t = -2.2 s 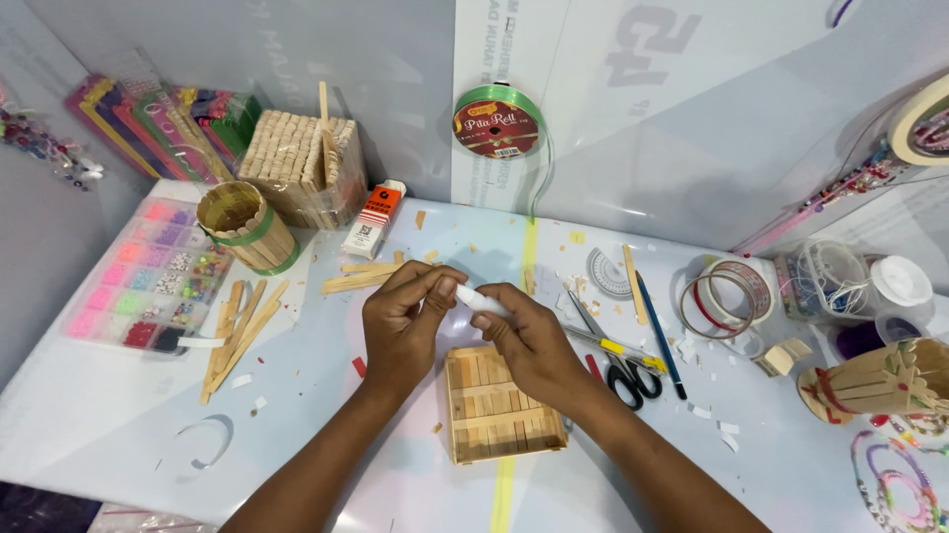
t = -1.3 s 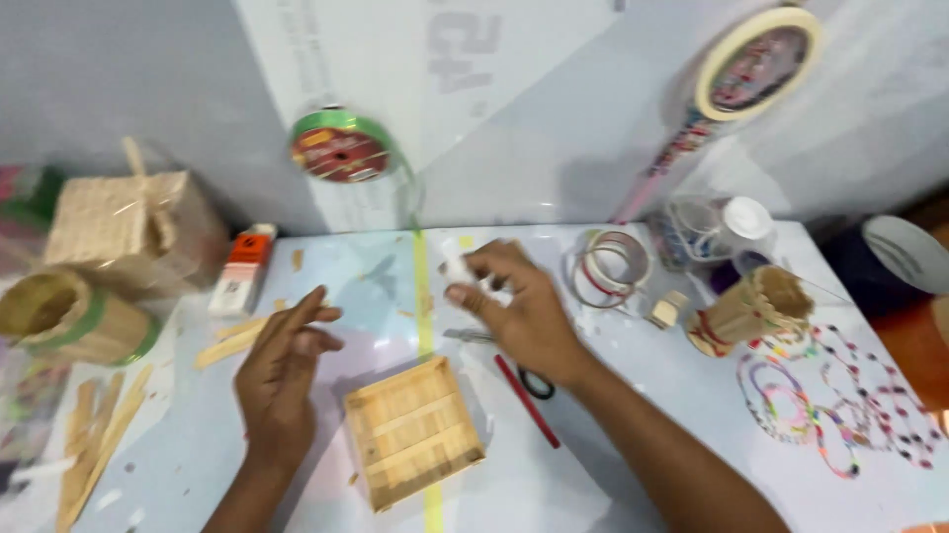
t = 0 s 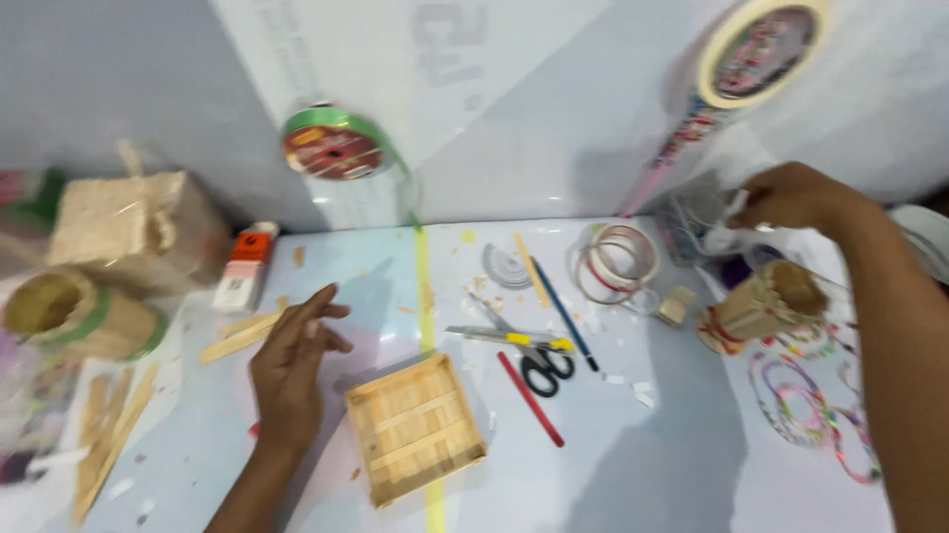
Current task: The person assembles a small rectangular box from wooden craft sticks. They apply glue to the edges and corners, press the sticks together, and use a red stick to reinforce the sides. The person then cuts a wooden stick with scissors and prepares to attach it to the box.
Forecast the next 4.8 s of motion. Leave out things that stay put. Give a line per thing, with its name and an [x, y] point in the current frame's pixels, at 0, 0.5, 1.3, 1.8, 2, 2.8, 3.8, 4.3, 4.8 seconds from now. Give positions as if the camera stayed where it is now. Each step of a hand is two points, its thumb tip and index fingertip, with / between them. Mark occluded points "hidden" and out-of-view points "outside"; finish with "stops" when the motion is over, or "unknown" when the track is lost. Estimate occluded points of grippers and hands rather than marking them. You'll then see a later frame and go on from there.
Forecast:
small white glue bottle: [727, 225] [719, 229] [707, 235] stops
square craft-stick box: [415, 428] [415, 428] [423, 413] [425, 416] [419, 420] [410, 423] [429, 409] [462, 424] [443, 428]
left hand: [315, 324]/[329, 291] [379, 378]/[382, 342] [377, 378]/[380, 370] [386, 389]/[378, 374] [381, 402]/[376, 367] [389, 440]/[386, 390] [375, 427]/[377, 376] [397, 411]/[369, 368] [366, 389]/[359, 416]
right hand: [731, 225]/[739, 209] [668, 283]/[680, 254] [462, 382]/[473, 373] [454, 389]/[456, 356] [454, 403]/[455, 363] [455, 422]/[452, 381] [472, 409]/[473, 363] [470, 396]/[474, 367] [457, 407]/[462, 376]

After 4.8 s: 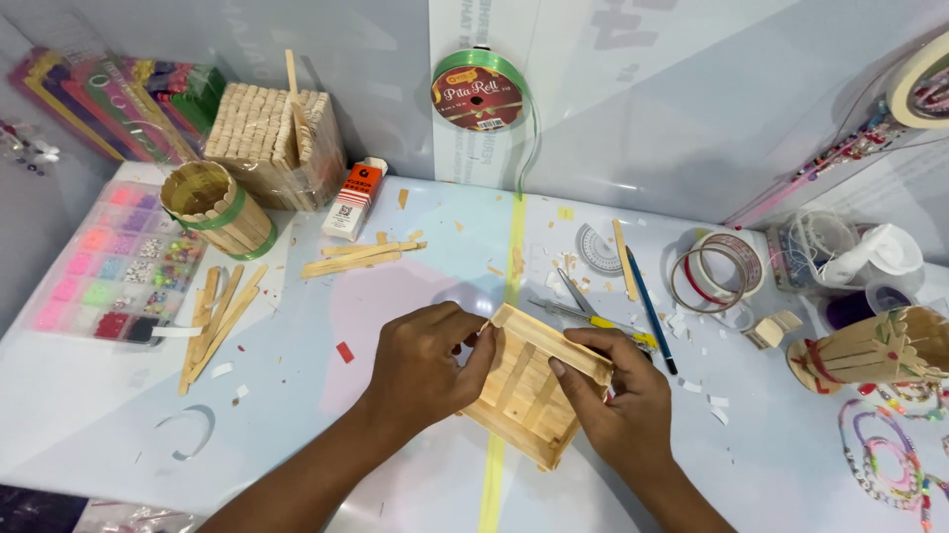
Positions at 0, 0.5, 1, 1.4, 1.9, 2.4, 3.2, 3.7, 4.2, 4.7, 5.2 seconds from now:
square craft-stick box: [531, 385] [515, 409] [494, 403] stops
wooden craft stick: [353, 261] [353, 261] [353, 261] [353, 261] [383, 249] [388, 258] [422, 278] [374, 258] [383, 254] stops
short wooden stick offcut: hidden hidden hidden hidden hidden hidden [452, 254] [453, 261] [458, 256] [467, 252] [472, 253]
left hand: [484, 325]/[473, 349] [487, 345]/[463, 349] [310, 216]/[343, 259] [316, 223]/[329, 233] [368, 258]/[375, 244] [368, 261]/[372, 254] [415, 257]/[419, 240] [345, 264]/[369, 257] [356, 270]/[365, 262] [366, 270]/[372, 265] [372, 275]/[376, 274]
right hand: [559, 367]/[569, 339] [547, 368]/[542, 353] [532, 290]/[521, 276] [523, 271]/[510, 248] [531, 269]/[524, 246] [527, 267]/[524, 251] [459, 255]/[452, 237] [461, 260]/[451, 243] [465, 261]/[456, 240] [474, 255]/[467, 238] [480, 254]/[474, 236]

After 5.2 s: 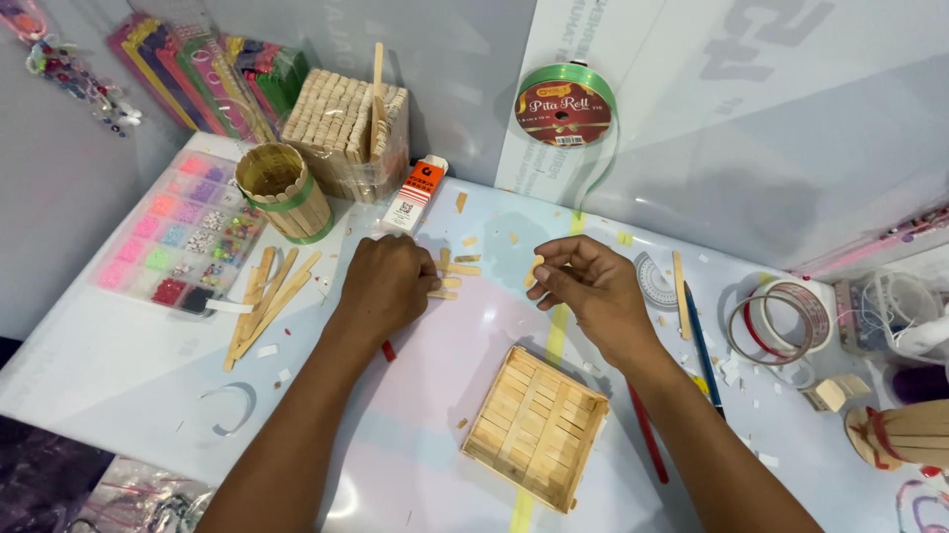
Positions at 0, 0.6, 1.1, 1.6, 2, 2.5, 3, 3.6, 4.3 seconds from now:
wooden craft stick: hidden [445, 229] [460, 281] [476, 277] [498, 253] [485, 272] [489, 275] [483, 278] [483, 287]
short wooden stick offcut: [534, 271] [530, 268] [485, 251] [503, 255] [519, 241] [507, 247] [504, 248] stops
left hand: [424, 277]/[428, 277] [440, 238]/[447, 231] [468, 268]/[470, 254] [433, 243]/[448, 230] [484, 276]/[495, 266] [493, 272]/[497, 253] [492, 275]/[497, 257] [493, 273]/[497, 256] [488, 271]/[488, 239]
right hand: [542, 273]/[537, 253] [537, 270]/[533, 252] [487, 251]/[480, 238] [508, 245]/[501, 243] [521, 232]/[517, 229] [507, 253]/[510, 235] [506, 254]/[514, 241] [499, 254]/[503, 231] [494, 265]/[501, 221]

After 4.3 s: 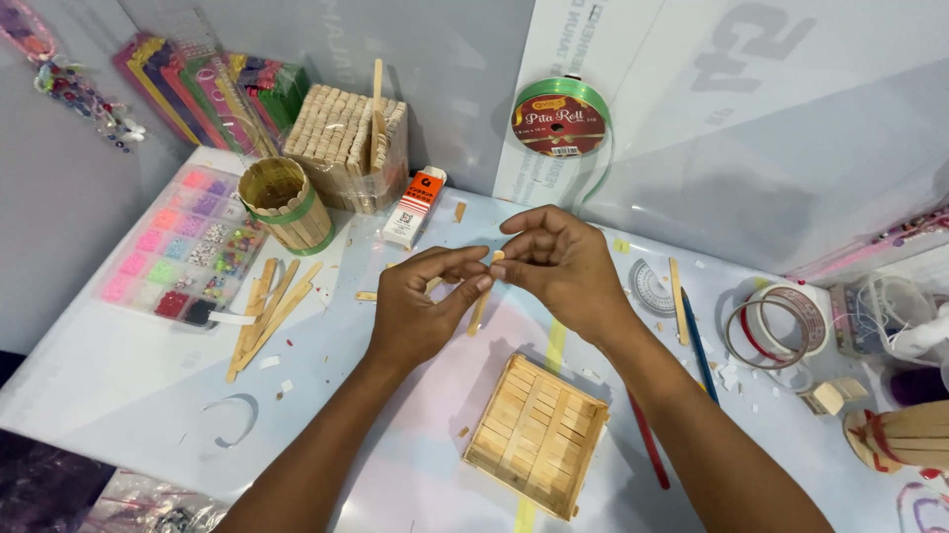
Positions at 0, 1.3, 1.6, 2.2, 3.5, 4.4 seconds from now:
wooden craft stick: [485, 296] [518, 324] [516, 326] [493, 288] [507, 280] [516, 296]
left hand: [490, 281]/[489, 249] [482, 286]/[493, 267] [483, 291]/[496, 279] [472, 275]/[484, 265] [473, 274]/[480, 251] [508, 306]/[510, 291]
right hand: [495, 274]/[501, 231] [505, 302]/[502, 307] [501, 309]/[498, 312] [497, 303]/[493, 281] [517, 281]/[510, 286] [529, 298]/[524, 307]

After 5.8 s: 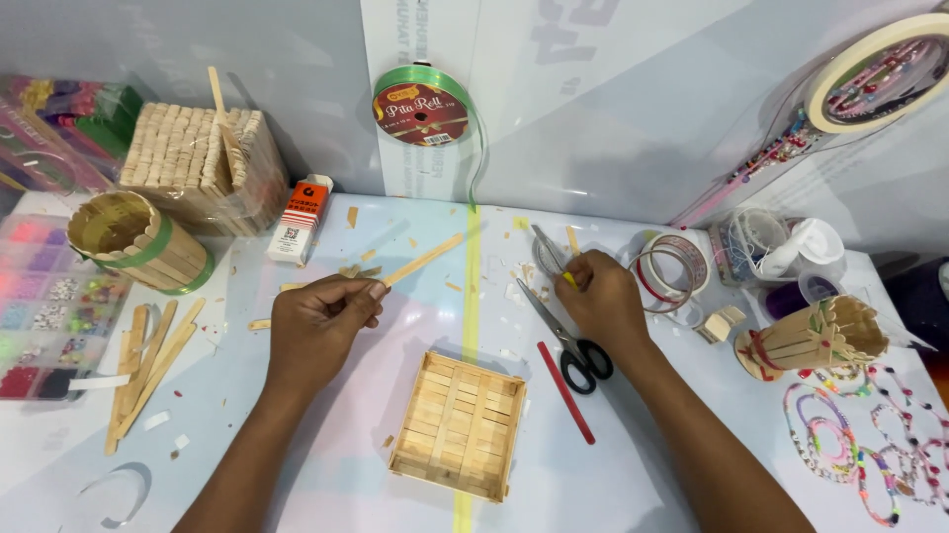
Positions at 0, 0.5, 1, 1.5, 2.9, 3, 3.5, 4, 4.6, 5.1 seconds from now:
black-handled scissors: [571, 346] [561, 340] [559, 337] [535, 366] [583, 363] stops
yellow utility knife: [560, 268] [520, 251] stops
wooden craft stick: [420, 262] [419, 258] [431, 263] [430, 257] [425, 352] [420, 359] [426, 364] [425, 368] [425, 372] [427, 376]
left hand: [375, 290]/[384, 289] [377, 288]/[383, 287] [392, 293]/[399, 289] [386, 290]/[396, 289] [372, 367]/[380, 372] [372, 370]/[374, 384] [372, 375]/[373, 390] [371, 380]/[372, 395] [371, 383]/[374, 391] [372, 387]/[379, 389]
right hand: [558, 286]/[570, 277] [572, 366]/[569, 332] [581, 365]/[563, 334] [533, 382]/[531, 368] [513, 301]/[504, 281] [511, 304]/[502, 286] [514, 291]/[513, 295] [522, 280]/[513, 281] [526, 271]/[530, 273] [522, 269]/[528, 276]

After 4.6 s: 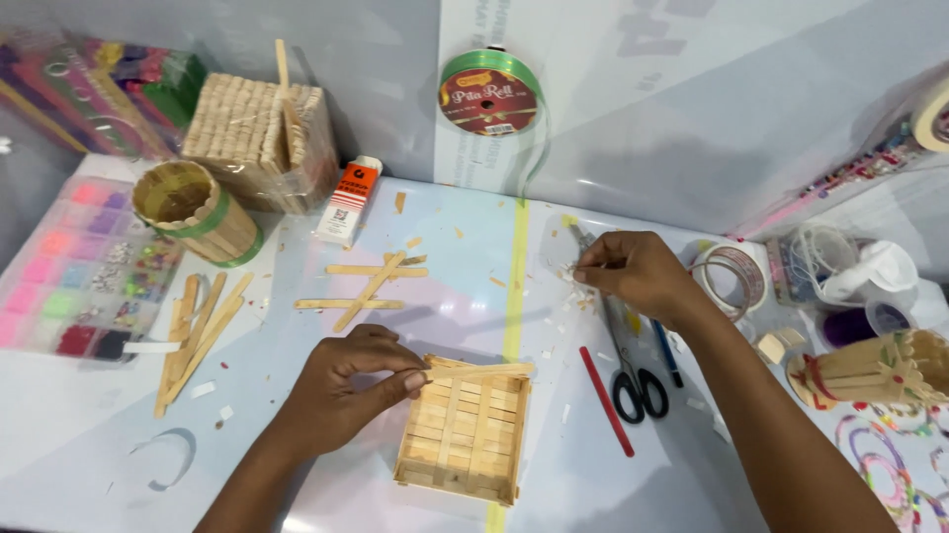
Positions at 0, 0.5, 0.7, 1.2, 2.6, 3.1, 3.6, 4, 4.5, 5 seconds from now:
black-handled scissors: [629, 372] [629, 372] [629, 372] [629, 372] [633, 367] [644, 379] [638, 399] [595, 402] [586, 391] [583, 388]
wooden craft stick: [476, 372] [478, 376] [479, 376] [482, 376] [496, 335] [548, 411] [586, 267] [602, 295] [613, 323] [614, 327]
left hand: [422, 378]/[424, 386] [422, 382]/[428, 384] [423, 381]/[428, 387] [428, 383]/[433, 387] [450, 349]/[453, 355] [509, 404]/[501, 422] [539, 290]/[544, 289] [552, 310]/[558, 316] [566, 333]/[565, 346] [565, 336]/[564, 354]
right hand: [579, 274]/[584, 276] [576, 272]/[581, 279] [569, 271]/[578, 269] [564, 270]/[573, 273] [639, 386]/[646, 353] [643, 410]/[646, 394] [635, 444]/[625, 385] [585, 441]/[572, 399] [578, 419]/[557, 383] [575, 417]/[556, 381]

